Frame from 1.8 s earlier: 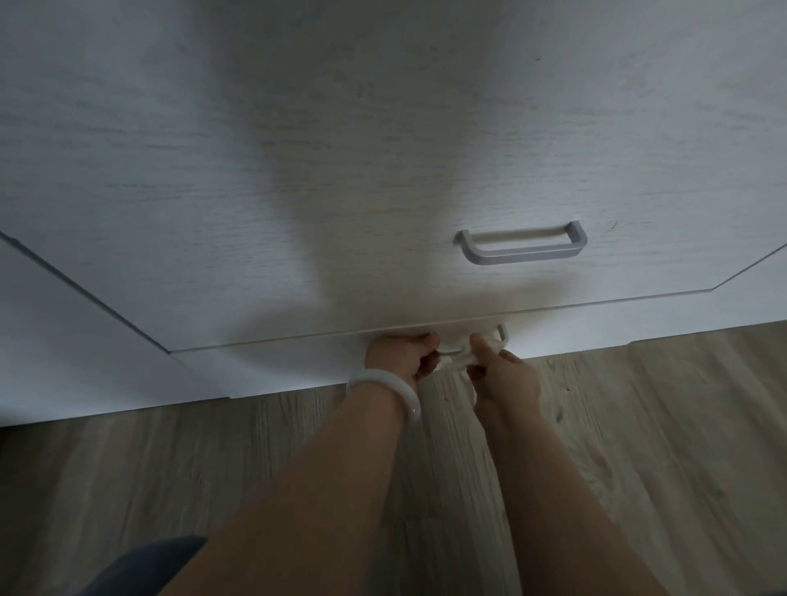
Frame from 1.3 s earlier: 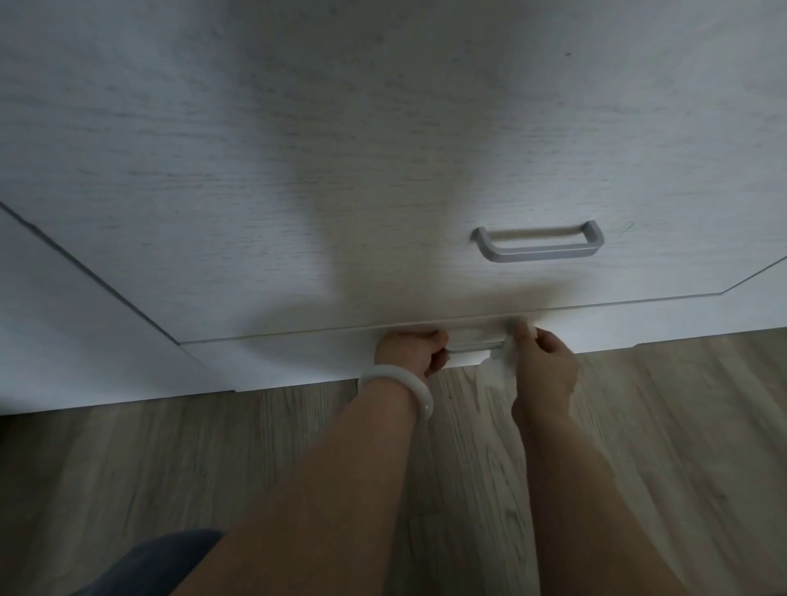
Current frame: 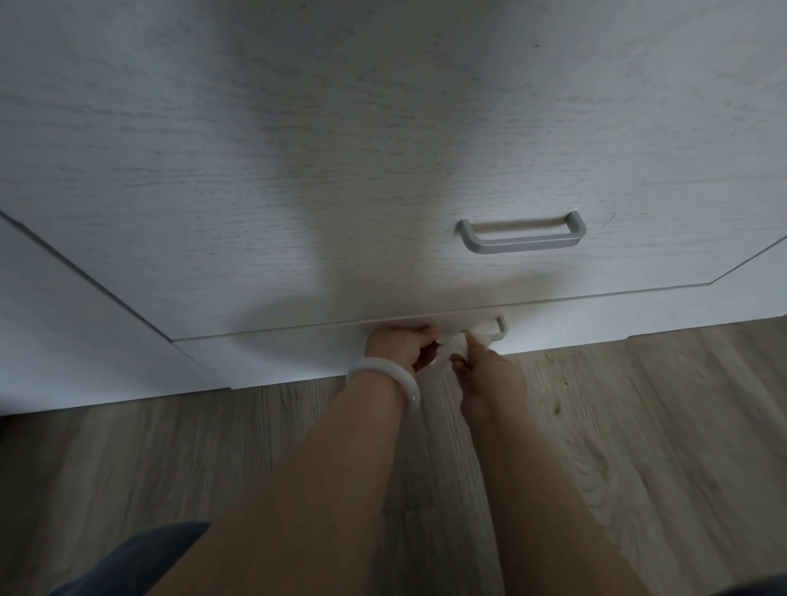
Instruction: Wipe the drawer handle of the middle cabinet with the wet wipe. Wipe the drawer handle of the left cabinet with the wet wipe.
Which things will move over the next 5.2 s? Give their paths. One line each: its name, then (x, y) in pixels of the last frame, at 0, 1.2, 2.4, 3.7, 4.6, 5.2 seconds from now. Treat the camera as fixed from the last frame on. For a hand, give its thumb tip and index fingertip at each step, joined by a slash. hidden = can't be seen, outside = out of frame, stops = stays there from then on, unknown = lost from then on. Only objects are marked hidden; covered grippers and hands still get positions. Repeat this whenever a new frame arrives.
white wet wipe: (453, 347) (498, 334) (479, 342) hidden hidden hidden
right hand: (466, 335)/(462, 344) (485, 319)/(491, 330) (477, 332)/(474, 334) unknown

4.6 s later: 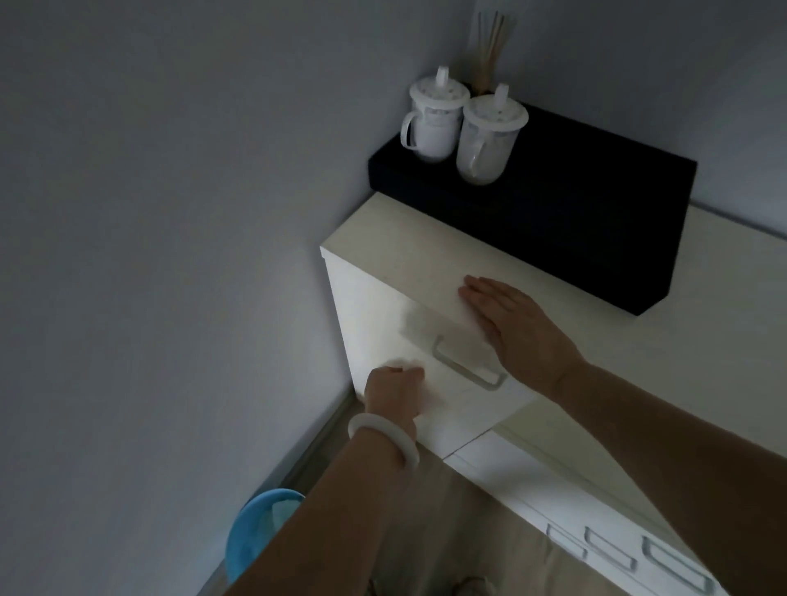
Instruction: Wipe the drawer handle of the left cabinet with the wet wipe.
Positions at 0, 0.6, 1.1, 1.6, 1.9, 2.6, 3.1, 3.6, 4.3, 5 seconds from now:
white wet wipe: (425, 396) (446, 368) (455, 362) (460, 364) (468, 364) (475, 379) (470, 368) (474, 372) (513, 384) (509, 387)
left hand: (421, 373)/(424, 378) (435, 337)/(446, 341) (434, 327)/(442, 346) (437, 329)/(446, 353) (440, 342)/(453, 361) (457, 356)/(469, 378) (445, 346)/(461, 363) (451, 350)/(466, 367) (493, 367)/(498, 387) (504, 377)/(513, 396)
right hand: (483, 315)/(467, 288) (484, 312)/(465, 288) (482, 311)/(466, 287) (482, 314)/(465, 286) (481, 314)/(465, 288) (482, 313)/(465, 286) (482, 314)/(466, 285) (482, 313)/(466, 286) (516, 331)/(494, 301) (520, 332)/(496, 299)

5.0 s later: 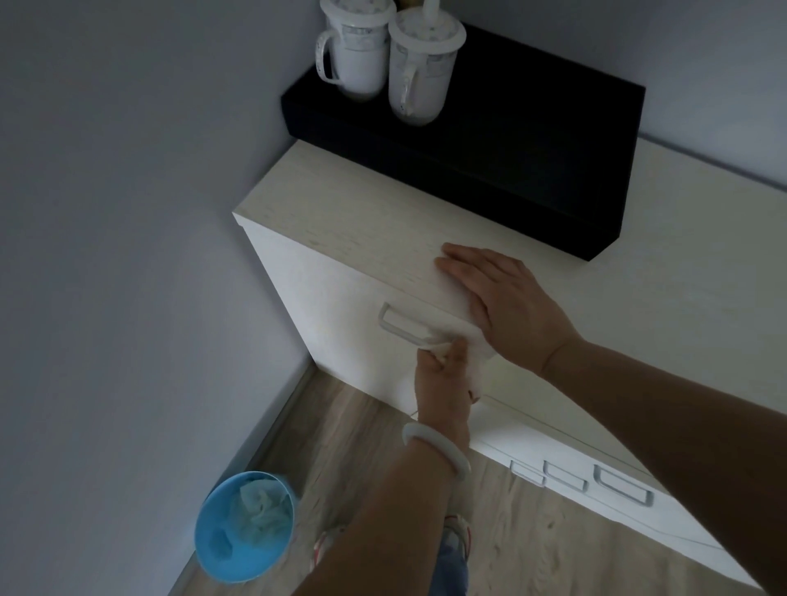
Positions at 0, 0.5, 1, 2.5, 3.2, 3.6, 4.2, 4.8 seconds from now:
white wet wipe: (465, 350) (459, 363) (390, 351) (371, 303) (451, 367) (452, 369) (396, 354) (390, 333)
left hand: (459, 341)/(469, 359) (449, 343)/(462, 349) (394, 320)/(406, 330) (370, 299)/(386, 314) (419, 332)/(444, 343) (437, 342)/(450, 349) (402, 319)/(399, 343) (379, 298)/(391, 320)

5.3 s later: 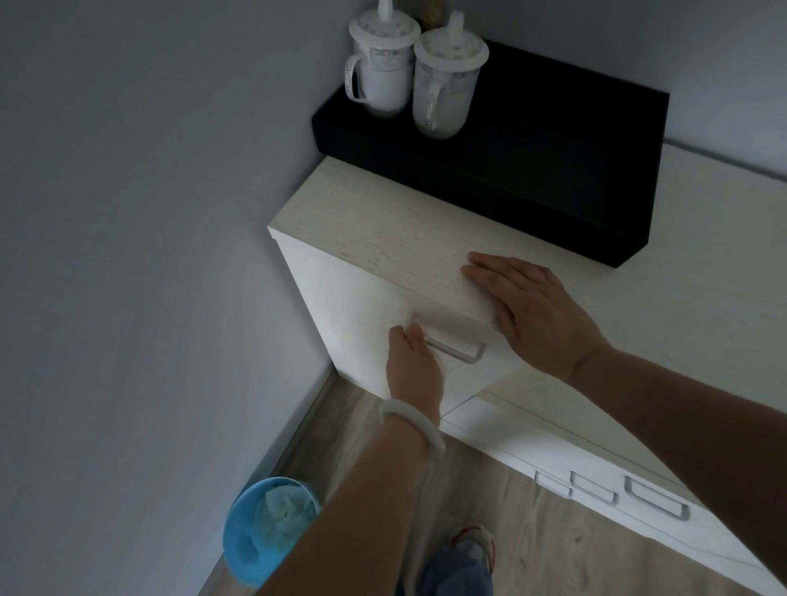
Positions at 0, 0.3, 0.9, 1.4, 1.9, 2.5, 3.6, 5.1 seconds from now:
white wet wipe: (422, 338) (455, 370) (479, 383) (497, 365) (462, 365) (417, 356) (411, 335) (517, 381)
left hand: (409, 321)/(426, 341) (434, 336)/(447, 348) (462, 352)/(475, 369) (490, 344)/(497, 351) (469, 344)/(474, 345) (424, 331)/(435, 339) (398, 307)/(415, 326) (501, 356)/(519, 364)

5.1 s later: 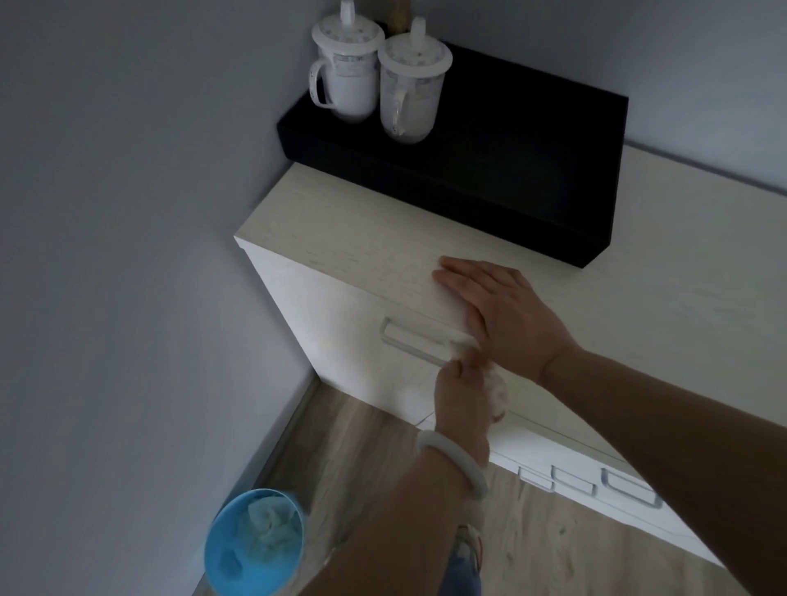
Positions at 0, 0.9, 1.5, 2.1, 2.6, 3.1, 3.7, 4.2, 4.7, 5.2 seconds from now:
white wet wipe: (491, 385) (467, 361) (351, 330) (436, 372) (400, 347) (451, 369) (464, 361) (454, 358) (392, 341) (393, 342)
left hand: (474, 360)/(491, 368) (464, 362)/(457, 344) (351, 331)/(365, 323) (428, 357)/(436, 367) (394, 337)/(408, 349) (438, 357)/(445, 360) (467, 366)/(472, 373) (460, 356)/(457, 358) (395, 337)/(385, 349) (392, 331)/(386, 346)

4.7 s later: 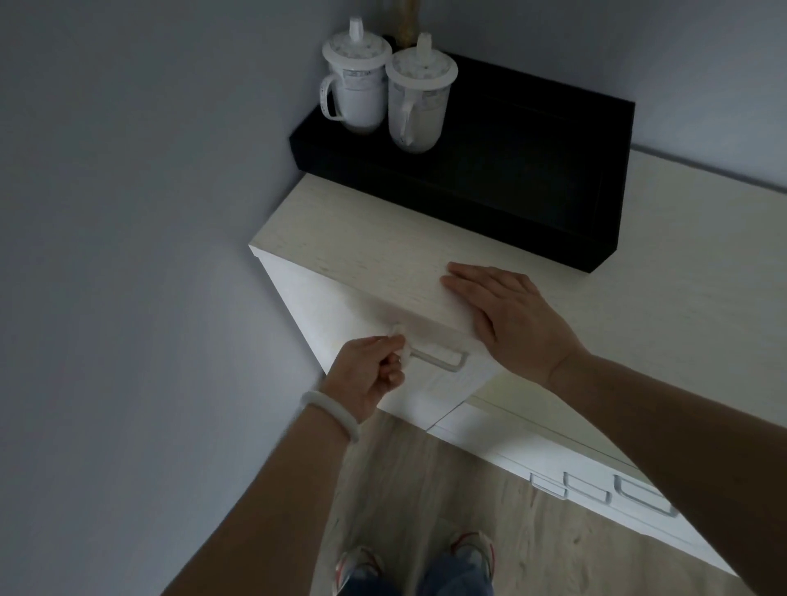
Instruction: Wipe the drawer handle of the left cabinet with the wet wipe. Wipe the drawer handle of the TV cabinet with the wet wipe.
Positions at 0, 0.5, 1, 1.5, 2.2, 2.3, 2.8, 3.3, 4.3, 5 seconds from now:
white wet wipe: (401, 345) (402, 347) (426, 360) (382, 321) (459, 387) (438, 388) (397, 390) (356, 491) hidden hidden
left hand: (403, 341)/(393, 353) (401, 335)/(395, 350) (427, 353)/(427, 363) (385, 321)/(396, 337) (451, 373)/(459, 390) (434, 369)/(441, 389) (389, 403)/(399, 402) (354, 491)/(334, 466) unknown
right hand: (474, 309)/(449, 276) (475, 309)/(449, 275) (475, 311)/(451, 277) (474, 310)/(450, 275) (475, 310)/(451, 275) (475, 312)/(451, 277) (476, 307)/(449, 282) (355, 492)/(366, 487) unknown

